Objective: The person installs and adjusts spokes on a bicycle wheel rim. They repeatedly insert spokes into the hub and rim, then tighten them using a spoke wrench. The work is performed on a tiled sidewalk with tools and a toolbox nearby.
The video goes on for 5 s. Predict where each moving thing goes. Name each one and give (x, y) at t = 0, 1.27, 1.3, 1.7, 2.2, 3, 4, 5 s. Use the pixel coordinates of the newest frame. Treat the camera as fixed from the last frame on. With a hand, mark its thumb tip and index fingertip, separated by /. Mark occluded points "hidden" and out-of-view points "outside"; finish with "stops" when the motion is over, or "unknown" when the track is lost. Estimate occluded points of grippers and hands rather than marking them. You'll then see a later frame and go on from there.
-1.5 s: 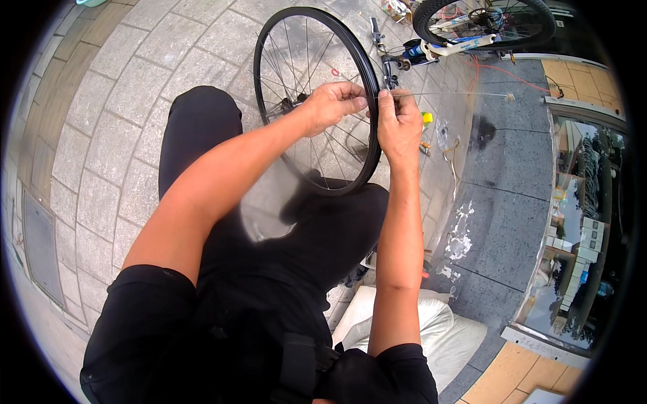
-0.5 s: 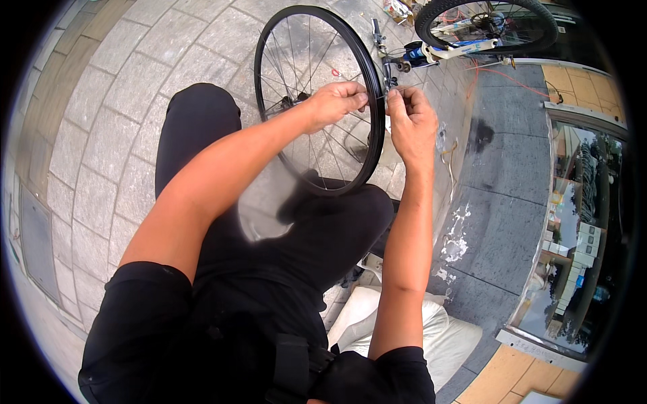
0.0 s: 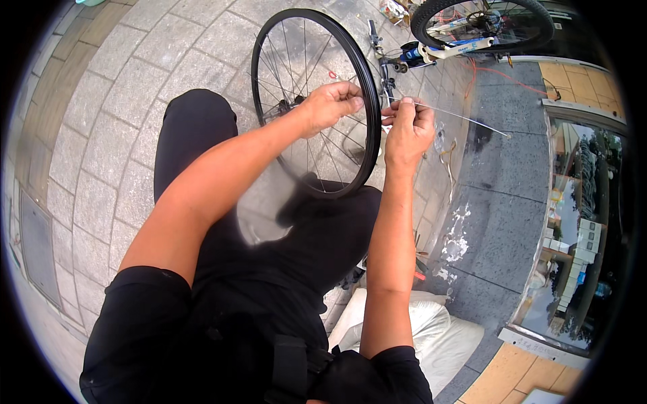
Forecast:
black bicycle wheel: (312, 103) (313, 108) (314, 109) (310, 112) (306, 110) (303, 109) (295, 134) (273, 131)
thin silver spoke: (447, 113) (446, 111) (446, 112) hidden hidden (408, 129) (320, 125) (273, 119)
left hand: (361, 102)/(365, 101) (344, 87)/(347, 91) (345, 87)/(347, 90) (336, 86)/(340, 88) (334, 83)/(337, 85) (340, 83)/(342, 86) (307, 91)/(289, 109) (275, 120)/(269, 132)
right hand: (407, 99)/(405, 100) (394, 87)/(390, 89) (394, 87)/(390, 90) (390, 85)/(383, 90) (388, 82)/(381, 88) (374, 140)/(366, 132) (307, 145)/(300, 140) (259, 137)/(268, 131)

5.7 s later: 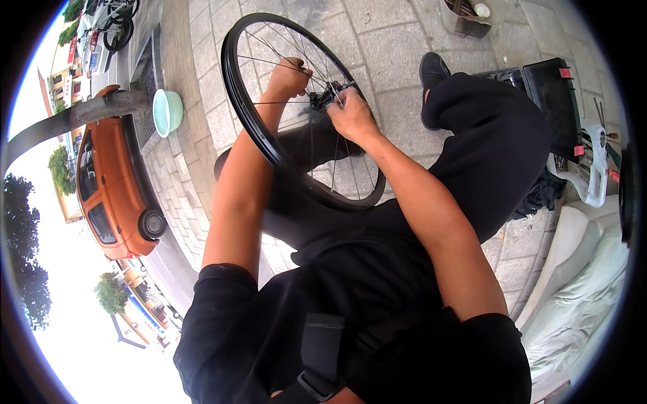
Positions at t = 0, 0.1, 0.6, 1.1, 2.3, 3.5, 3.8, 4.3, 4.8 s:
black bicycle wheel: (308, 105) (308, 106) (308, 108) (307, 110) (325, 100) (300, 82) (296, 83) (296, 80) (306, 75)
thin silver spoke: (330, 81) (331, 81) (326, 86) (326, 82) (335, 79) (310, 100) (305, 104) (247, 100) (275, 78)
left hand: (312, 71)/(303, 67) (315, 74)/(302, 70) (305, 70)/(305, 70) (295, 69)/(293, 83) (230, 73)/(261, 69) (214, 93)/(239, 94) (212, 90)/(239, 88) (223, 77)/(248, 81) (246, 68)/(286, 64)
right hand: (333, 105)/(342, 97) (332, 105)/(342, 97) (330, 107)/(339, 99) (330, 105)/(339, 97) (333, 103)/(338, 97) (314, 127)/(310, 136) (307, 132)/(298, 135) (274, 146)/(275, 120) (292, 136)/(293, 84)

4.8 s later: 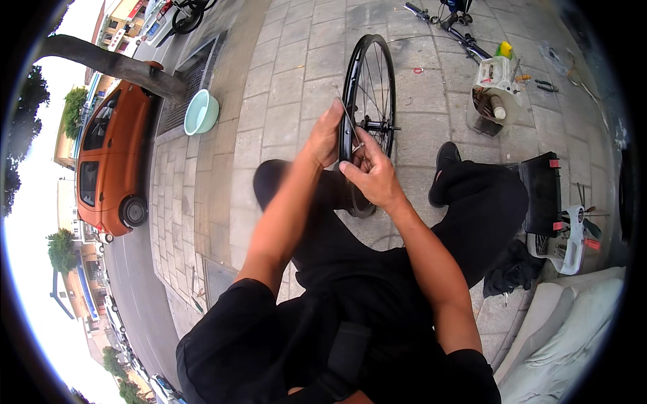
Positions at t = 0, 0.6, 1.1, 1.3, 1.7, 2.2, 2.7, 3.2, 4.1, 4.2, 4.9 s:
black bicycle wheel: (371, 124) (367, 133) (361, 139) (363, 139) (371, 137) (378, 132) (365, 138) (362, 138) (361, 140) (360, 139) (352, 144)
thin silver spoke: (348, 117) (352, 98) (332, 125) (323, 138) (315, 129) (311, 126) (308, 171) (393, 158) (366, 158) (369, 157) (368, 146)
left hand: (333, 99)/(357, 111) (333, 115)/(354, 126) (319, 100)/(329, 107) (326, 109)/(331, 110) (335, 110)/(336, 107) (324, 105)/(333, 103) (309, 101)/(320, 103) (304, 106)/(313, 105) (305, 105)/(314, 106) (305, 106)/(314, 106) (317, 120)/(327, 114)
right hand: (345, 165)/(357, 128) (347, 132)/(357, 101) (336, 151)/(337, 123) (331, 163)/(333, 130) (334, 166)/(333, 142) (330, 164)/(333, 153) (319, 186)/(328, 176) (382, 164)/(375, 167) (356, 174)/(350, 166) (359, 174)/(352, 166) (363, 186)/(350, 183)

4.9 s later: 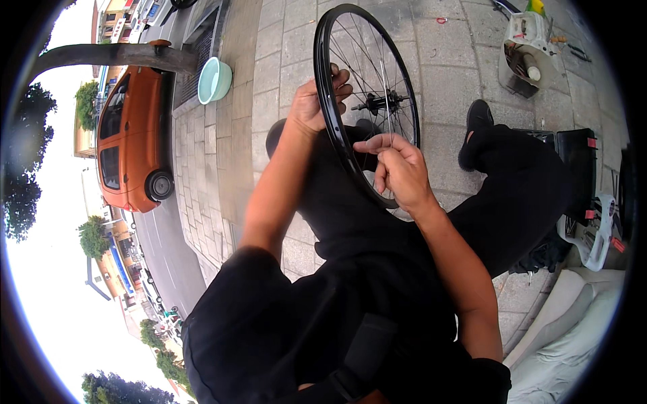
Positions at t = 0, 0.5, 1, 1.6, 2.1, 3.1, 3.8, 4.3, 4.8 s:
black bicycle wheel: (369, 104) (372, 109) (405, 104) (406, 102) (403, 97) (401, 88) (399, 79) (401, 84) (405, 95)
thin silver spoke: (387, 106) (383, 71) (570, 165) (525, 184) (535, 172) hidden hidden (529, 170) (501, 188)
black toolbox with red latches: (566, 167) (566, 167) (566, 167) (546, 165) (548, 165) (555, 170) stops
left hand: (326, 79)/(336, 72) (342, 81)/(352, 79) (341, 81)/(348, 80) (342, 63)/(337, 77) (340, 67)/(334, 79) (340, 70)/(330, 82) (337, 72)/(337, 88) (343, 69)/(334, 82) (342, 67)/(337, 78)
right hand: (383, 152)/(368, 149) (382, 106)/(366, 101) (564, 186)/(563, 185) (515, 198)/(512, 208) (526, 185)/(523, 191) (517, 181)/(518, 187) (513, 181)/(517, 188) (516, 180)/(520, 190) (479, 195)/(478, 199)

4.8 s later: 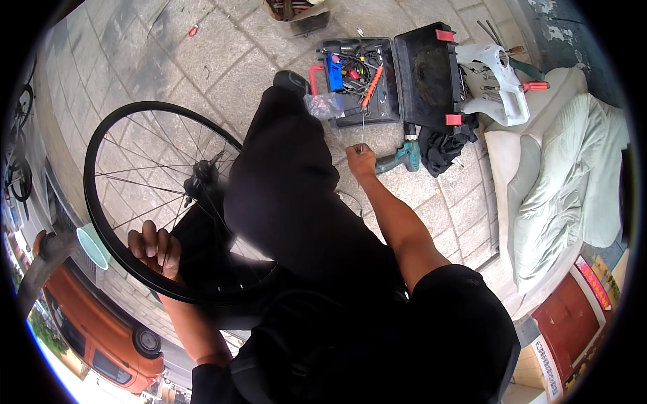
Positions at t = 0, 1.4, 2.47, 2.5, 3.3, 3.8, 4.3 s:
black bicycle wheel: (192, 194) (185, 247) (187, 252) (187, 250) (189, 248) (190, 239) (191, 239)
thin silver spoke: (364, 123) (81, 183) (157, 187) (156, 186) (124, 197) (86, 277) (79, 282)
left hand: (133, 246)/(141, 256) (158, 226)/(171, 227) (166, 234)/(175, 228) (167, 233)/(176, 226) (165, 231)/(168, 217) (165, 219)/(165, 206) (166, 221)/(167, 215)
right hand: (349, 149)/(351, 151) (135, 226)/(144, 212) (157, 223)/(159, 206) (157, 221)/(159, 204) (126, 235)/(147, 217) (115, 295)/(117, 276) (121, 298)/(119, 279)

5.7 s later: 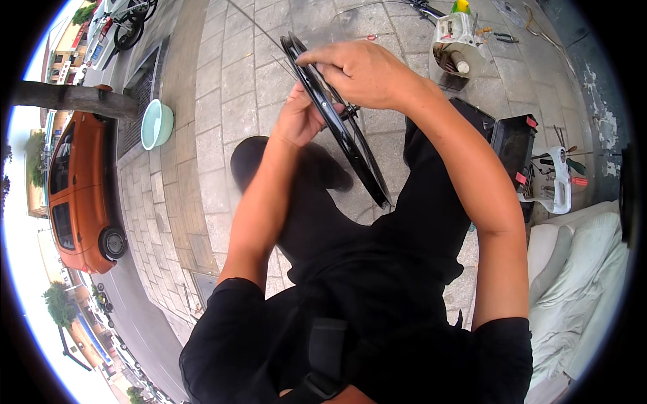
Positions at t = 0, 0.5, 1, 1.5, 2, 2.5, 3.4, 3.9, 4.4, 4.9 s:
black bicycle wheel: (338, 119) (344, 118) (338, 112) (334, 116) (327, 116) (325, 118) (332, 121) (367, 118) (377, 118) (379, 115)
thin silver spoke: (253, 22) (228, 23) (212, 43) (204, 63) (195, 73) (191, 80) (246, 51) (447, 45) (490, 61) (483, 57)
left hand: (316, 90)/(322, 74) (299, 84)/(303, 75) (283, 89)/(287, 76) (261, 92)/(270, 85) (259, 99)/(266, 93) (257, 104)/(261, 100) (313, 109)/(316, 102) (384, 98)/(396, 95) (413, 102)/(421, 98) (414, 105)/(422, 100)
right hand: (322, 70)/(308, 61) (373, 105)/(338, 107) (376, 162)/(369, 137) (339, 187)/(335, 163) (332, 197)/(327, 170) (329, 202)/(325, 176) (375, 176)/(374, 150) (411, 75)/(410, 75) (451, 75)/(450, 76) (444, 74)/(444, 77)

